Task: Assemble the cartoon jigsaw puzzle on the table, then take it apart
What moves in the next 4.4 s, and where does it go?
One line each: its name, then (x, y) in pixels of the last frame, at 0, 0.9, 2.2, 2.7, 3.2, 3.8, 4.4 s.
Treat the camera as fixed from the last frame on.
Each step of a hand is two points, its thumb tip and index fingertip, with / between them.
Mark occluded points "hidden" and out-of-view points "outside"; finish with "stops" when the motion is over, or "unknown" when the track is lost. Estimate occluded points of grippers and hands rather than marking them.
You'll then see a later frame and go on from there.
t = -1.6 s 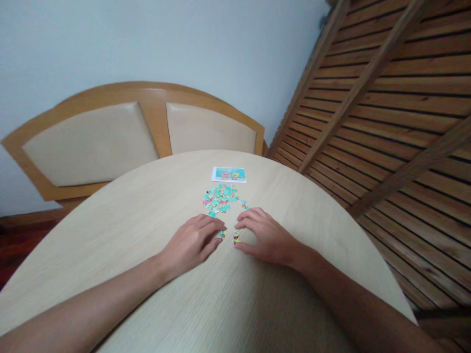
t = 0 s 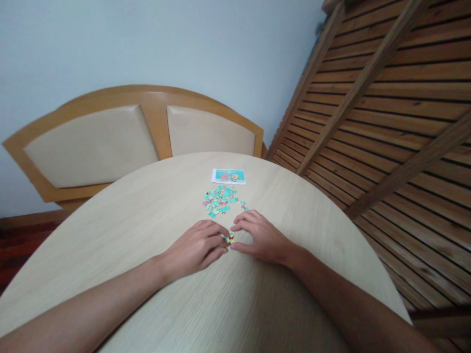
right hand: (231, 248)/(231, 233) (254, 202)/(250, 199) (245, 245)/(238, 237) (248, 245)/(241, 241) (245, 239)/(242, 232) (242, 235)/(241, 232) (240, 236)/(238, 234)

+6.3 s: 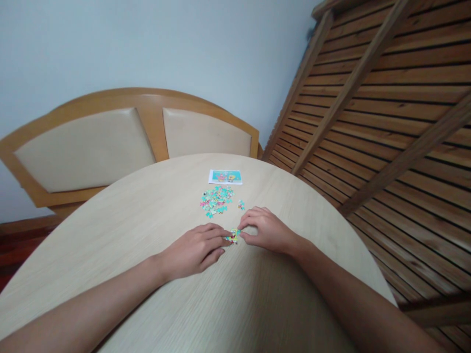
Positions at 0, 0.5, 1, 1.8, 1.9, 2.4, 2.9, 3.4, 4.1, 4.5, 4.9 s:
turquoise puzzle piece with yellow edge: (238, 232) (234, 231) (229, 231) (221, 232) (222, 232) (221, 234) (223, 236) (223, 237) hidden hidden hidden
left hand: (223, 251)/(235, 246) (221, 245)/(232, 247) (225, 232)/(227, 238) (219, 233)/(220, 237) (220, 234)/(222, 239) (217, 231)/(217, 238) (220, 234)/(218, 240) (219, 235)/(219, 239) (221, 244)/(225, 245) stops
right hand: (242, 235)/(239, 232) (239, 224)/(240, 228) (224, 230)/(225, 232) (228, 231)/(224, 226) (227, 234)/(222, 230) (228, 247)/(225, 235) (225, 251)/(222, 235) (225, 252)/(223, 238) (226, 251)/(226, 241) (238, 206)/(233, 204) (238, 194)/(231, 190)

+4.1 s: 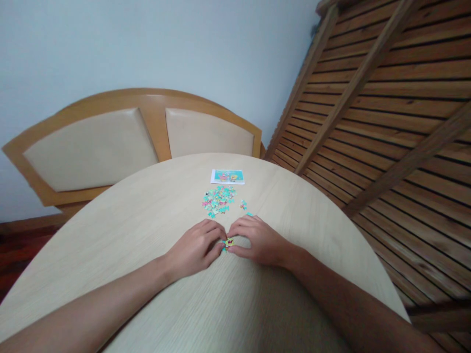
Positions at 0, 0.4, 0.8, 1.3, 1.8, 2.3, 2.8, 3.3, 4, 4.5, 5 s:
teal puzzle piece: hidden (232, 190) (233, 190) (256, 200) (259, 219) hidden hidden hidden hidden hidden (255, 220)
teal puzzle piece with dark spot: hidden hidden hidden hidden hidden hidden hidden (224, 210) (236, 212) (245, 217) (248, 218)
left hand: (223, 244)/(228, 244) (224, 243)/(228, 244) (223, 243)/(228, 244) (223, 243)/(227, 244) (221, 236)/(227, 231) (213, 220)/(211, 214) (212, 221)/(212, 209) (216, 223)/(219, 213) (219, 228)/(225, 217) (223, 257)/(234, 251) (223, 254)/(233, 249)
right hand: (228, 251)/(228, 241) (240, 206)/(235, 203) (241, 194)/(234, 189) (261, 204)/(257, 203) (262, 219)/(263, 222) (251, 221)/(251, 222) (218, 212)/(215, 198) (224, 214)/(220, 201) (235, 213)/(231, 205) (248, 218)/(241, 215) (257, 227)/(256, 230)

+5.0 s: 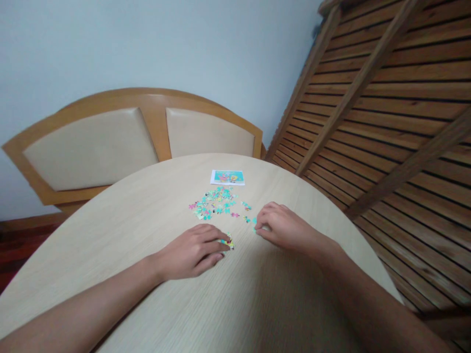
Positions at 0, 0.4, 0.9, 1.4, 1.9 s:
teal puzzle piece with dark spot: (247, 220) (246, 228) (243, 244) stops
right hand: (257, 230)/(256, 233) (249, 234)/(246, 235) (246, 248)/(238, 239) stops

